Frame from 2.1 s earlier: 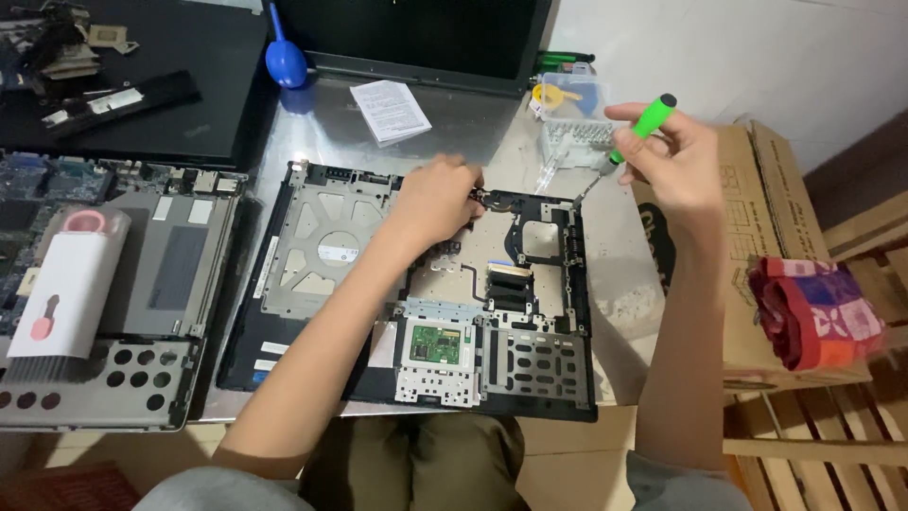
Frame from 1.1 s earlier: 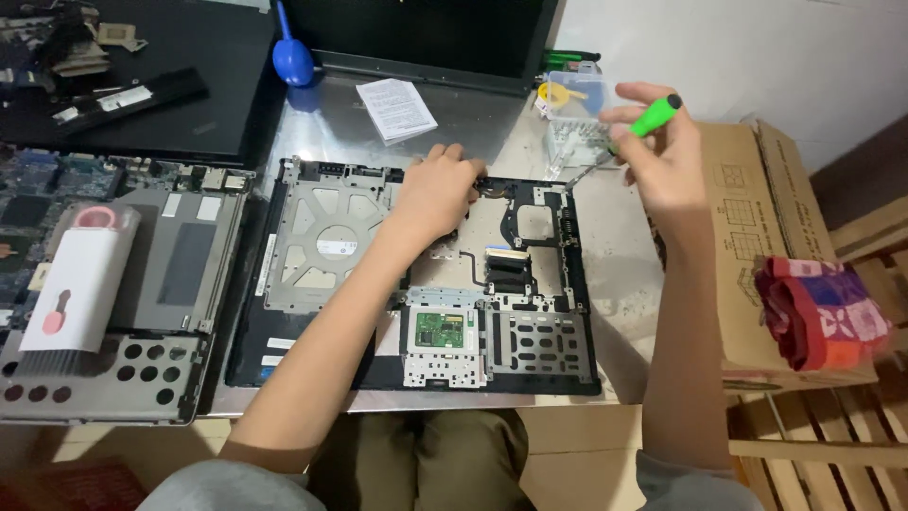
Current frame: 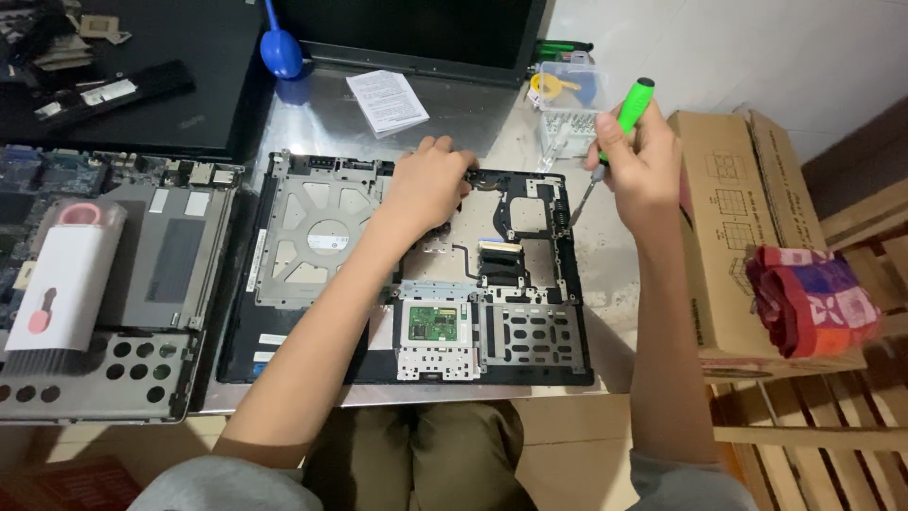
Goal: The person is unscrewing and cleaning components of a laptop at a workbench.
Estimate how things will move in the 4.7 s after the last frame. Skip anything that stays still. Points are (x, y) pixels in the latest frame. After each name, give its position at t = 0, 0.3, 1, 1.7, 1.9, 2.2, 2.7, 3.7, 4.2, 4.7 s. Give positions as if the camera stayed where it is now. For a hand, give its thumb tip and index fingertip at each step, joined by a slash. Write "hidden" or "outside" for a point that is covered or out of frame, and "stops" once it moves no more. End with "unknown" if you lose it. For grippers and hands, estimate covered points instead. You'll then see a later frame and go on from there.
green-handled screwdriver: (614, 139) (647, 180) (624, 180) (602, 190) (606, 194) (613, 196) (607, 191) (603, 179) (616, 167) (641, 152)
left hand: (459, 187)/(468, 166) (460, 188)/(467, 165) (468, 188)/(470, 163) (468, 185)/(467, 168) (473, 185)/(466, 168) (476, 183)/(465, 169) (478, 183)/(462, 167) (482, 181)/(467, 165) (484, 174)/(482, 156) (659, 156)/(680, 129)
right hand: (604, 121)/(603, 127) (612, 175)/(615, 160) (592, 168)/(637, 147) (617, 168)/(630, 142) (584, 177)/(660, 150) (602, 147)/(641, 150) (593, 192)/(661, 159) (612, 193)/(608, 155) (586, 192)/(602, 167) (578, 212)/(583, 203)

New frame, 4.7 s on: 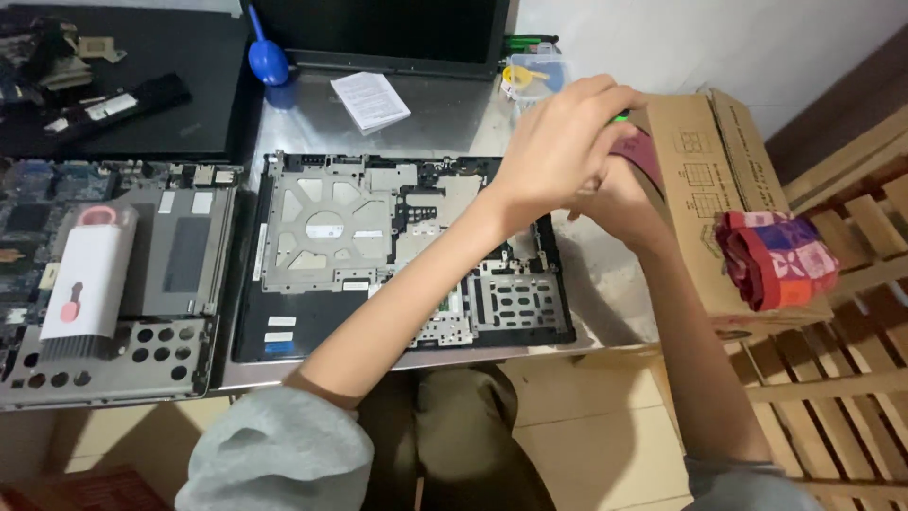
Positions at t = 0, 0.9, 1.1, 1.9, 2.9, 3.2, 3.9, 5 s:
green-handled screwdriver: (610, 131) (576, 133) (586, 134) (442, 160) (449, 163) (449, 163) (449, 163) (455, 135)
left hand: (622, 129)/(637, 105) (598, 137)/(588, 94) (610, 142)/(580, 113) (459, 153)/(450, 160) (465, 160)/(464, 157) (464, 161)/(463, 156) (466, 159)/(465, 159) (469, 137)/(469, 142)
right hand: (561, 194)/(566, 185) (550, 207)/(549, 201) (549, 204)/(552, 183) (546, 187)/(536, 191) (550, 178)/(540, 192) (547, 178)/(538, 193) (545, 179)/(538, 191) (551, 163)/(542, 171)

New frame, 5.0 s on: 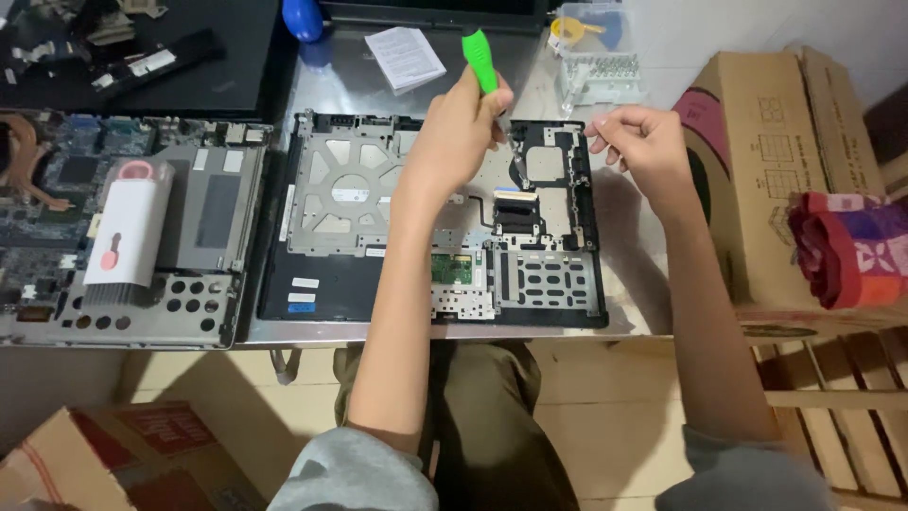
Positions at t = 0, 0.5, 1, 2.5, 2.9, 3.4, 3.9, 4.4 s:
green-handled screwdriver: (491, 91) (530, 104) (528, 98) (511, 127) (533, 136) (523, 138) (515, 138) (501, 141)
small metal screwdriver bit: hidden hidden hidden (537, 227) (524, 223) (509, 224) (513, 229) (491, 235)
left hand: (505, 94)/(507, 99) (533, 115)/(517, 74) (528, 117)/(522, 72) (526, 91)/(512, 126) (548, 130)/(532, 137) (542, 129)/(525, 140) (528, 126)/(519, 133) (517, 125)/(506, 136)
right hand: (600, 125)/(590, 134) (546, 186)/(524, 167) (546, 181)/(521, 162) (539, 184)/(531, 184) (541, 212)/(519, 183) (523, 219)/(514, 207) (524, 211)/(517, 210) (497, 215)/(499, 214)

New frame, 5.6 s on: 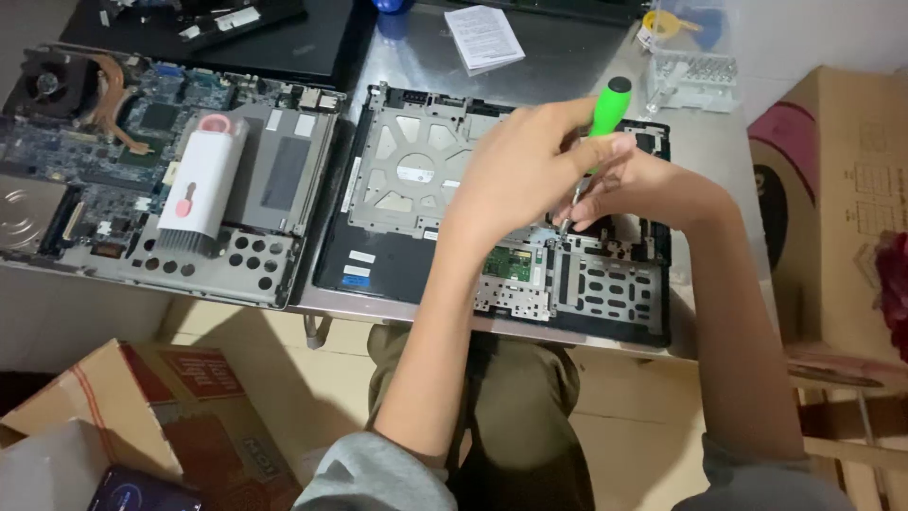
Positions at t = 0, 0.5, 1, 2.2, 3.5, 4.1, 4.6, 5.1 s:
green-handled screwdriver: (597, 139) (594, 136) (576, 135) (513, 62) (354, 74) (369, 84) stops
small metal screwdriver bit: (562, 234) (560, 234) (565, 235) (587, 115) (694, 47) (716, 34) hidden hidden
left hand: (622, 140)/(590, 168) (620, 137)/(587, 163) (592, 113)/(575, 139) (499, 41)/(521, 52) (280, 66)/(332, 60) (300, 77)/(346, 72) (304, 76)/(348, 76) (300, 67)/(346, 70)
right hand: (583, 216)/(570, 202) (578, 213)/(569, 214) (578, 205)/(563, 207) (604, 121)/(586, 132) (702, 56)/(705, 54) (727, 41)/(724, 43) (734, 64)/(730, 57) (744, 65)/(741, 67)

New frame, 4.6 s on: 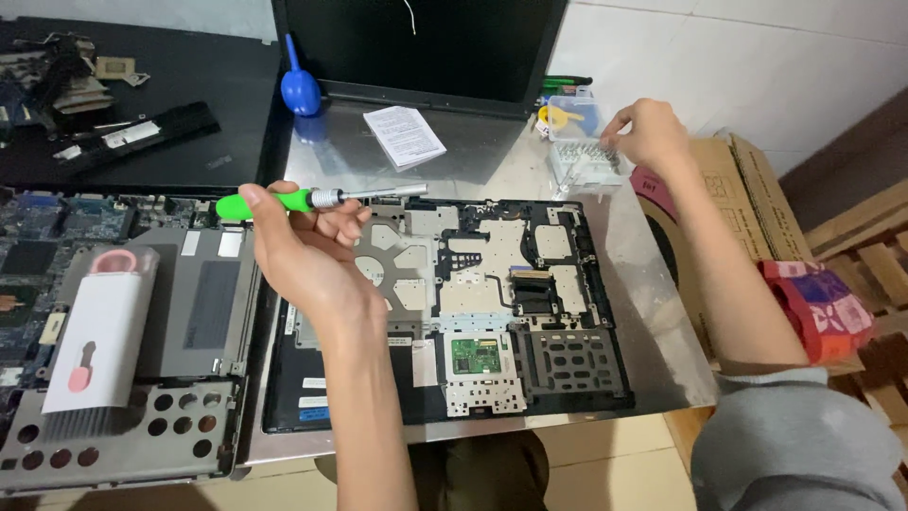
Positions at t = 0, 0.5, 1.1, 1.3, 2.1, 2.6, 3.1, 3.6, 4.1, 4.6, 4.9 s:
green-handled screwdriver: (315, 199) (316, 194) (338, 183) (437, 177) (485, 176) (510, 176) (521, 174) (471, 194) (523, 221) (530, 229) (541, 236)
small metal screwdriver bit: hidden (606, 142) (630, 100) (607, 135) (619, 161) (657, 150) (653, 160) (542, 270) hidden hidden hidden
left hand: (241, 196)/(288, 188) (238, 188)/(288, 184) (285, 171)/(330, 175) (394, 168)/(435, 183) (450, 170)/(462, 167) (468, 173)/(484, 170) (492, 171)/(500, 161) (481, 173)/(477, 179) (551, 229)/(531, 211) (555, 248)/(538, 224) (565, 269)/(528, 258)
right hand: (610, 142)/(606, 137) (615, 141)/(613, 143) (642, 96)/(643, 102) (631, 130)/(612, 137) (641, 157)/(628, 148) (682, 146)/(661, 143) (674, 153)/(651, 156) (547, 271)/(539, 268) (515, 301)/(512, 301) (513, 306)/(502, 288) (519, 306)/(508, 288)

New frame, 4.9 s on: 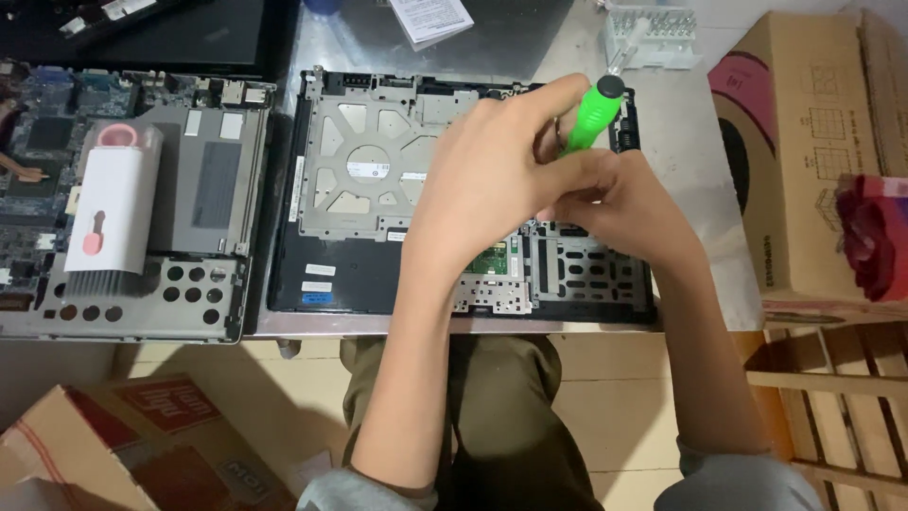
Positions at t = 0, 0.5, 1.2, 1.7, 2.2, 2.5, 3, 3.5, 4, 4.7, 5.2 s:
green-handled screwdriver: (583, 132) (570, 146) (625, 156) (581, 106) (593, 79) (613, 102) outside outside (356, 1) (354, 3) (401, 2)
small metal screwdriver bit: hidden hidden hidden (547, 211) (668, 111) (659, 135) outside (685, 17) hidden hidden hidden
small metal screwdriver bit: hidden hidden hidden hidden hidden hidden hidden hidden hidden (624, 18) outside
left hand: (602, 168)/(556, 153) (627, 179)/(667, 127) (634, 198)/(650, 132) (619, 121)/(597, 53) (605, 79)/(611, 49) (590, 118)/(606, 84) outside outside outside outside outside
right hand: (551, 219)/(541, 198) (549, 214)/(552, 173) (575, 212)/(573, 179) (559, 213)/(548, 194) (677, 129)/(669, 117) (682, 138)/(667, 137) outside (702, 8)/(713, 4) (695, 7)/(697, 3) (629, 10)/(636, 9) outside

